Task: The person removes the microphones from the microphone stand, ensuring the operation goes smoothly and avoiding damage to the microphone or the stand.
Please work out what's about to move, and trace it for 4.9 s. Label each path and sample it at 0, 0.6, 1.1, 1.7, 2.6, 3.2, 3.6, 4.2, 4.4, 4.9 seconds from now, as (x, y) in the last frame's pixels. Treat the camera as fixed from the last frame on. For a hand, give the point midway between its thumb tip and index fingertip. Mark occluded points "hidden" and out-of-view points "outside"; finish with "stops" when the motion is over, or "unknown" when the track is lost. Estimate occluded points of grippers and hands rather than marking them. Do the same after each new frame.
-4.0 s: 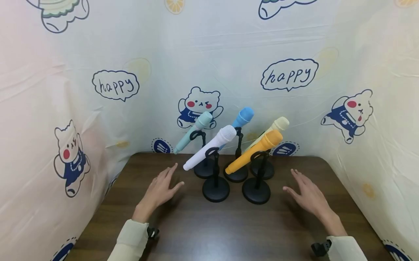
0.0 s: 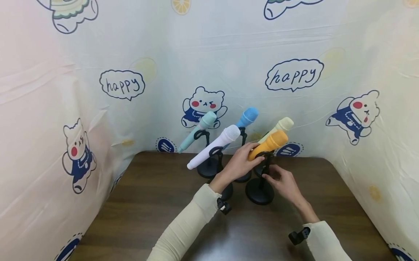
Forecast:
orange microphone: (261, 150) (259, 151) (252, 156) (243, 165) (234, 171) (235, 170) (235, 170) (233, 172) (232, 174) (233, 177)
black microphone stand: (262, 182) (261, 185) (257, 192) (248, 201) (244, 203) stops
left hand: (256, 152) (254, 154) (247, 160) (238, 169) (232, 174) (235, 173) (235, 174) stops
right hand: (259, 172) (256, 175) (251, 181) (242, 191) (236, 195) stops

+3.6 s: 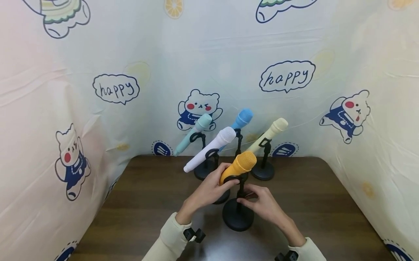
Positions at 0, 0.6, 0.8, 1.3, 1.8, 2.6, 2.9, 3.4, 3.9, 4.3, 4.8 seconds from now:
orange microphone: (232, 171) (230, 173) (229, 175) (229, 179) (229, 179) (230, 179) (230, 179) (230, 177) (230, 172) (230, 170) (229, 163)
left hand: (231, 175) (229, 177) (229, 178) (229, 176) (229, 176) (228, 170) (228, 171) (229, 168) (229, 162) (229, 157) (228, 148)

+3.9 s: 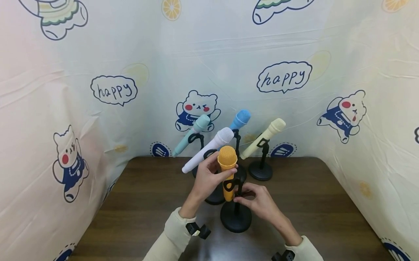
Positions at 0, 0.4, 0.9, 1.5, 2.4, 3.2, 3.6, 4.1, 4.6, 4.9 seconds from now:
orange microphone: (228, 173) (228, 170) (227, 163) (226, 155) (221, 146) (204, 140) (184, 145) (168, 152) (154, 159) (146, 166)
left hand: (227, 162) (226, 157) (226, 148) (224, 140) (217, 128) (195, 120) (178, 122) (167, 131) (155, 140) (149, 146)

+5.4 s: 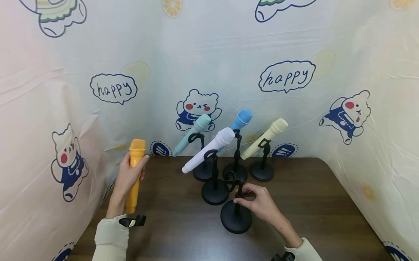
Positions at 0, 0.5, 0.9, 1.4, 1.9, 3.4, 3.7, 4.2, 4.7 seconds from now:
orange microphone: (134, 176) (129, 184) (128, 188) (128, 183) (128, 187) (129, 188) (129, 187) (123, 202) (123, 202)
left hand: (138, 156) (132, 164) (130, 172) (125, 178) (125, 183) (125, 184) (127, 175) (152, 164) (197, 170)

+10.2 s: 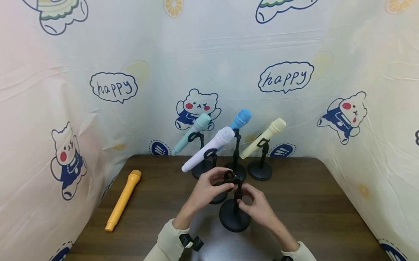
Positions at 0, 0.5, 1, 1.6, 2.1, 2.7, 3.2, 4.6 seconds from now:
left hand: (225, 178) (226, 180) (225, 186) stops

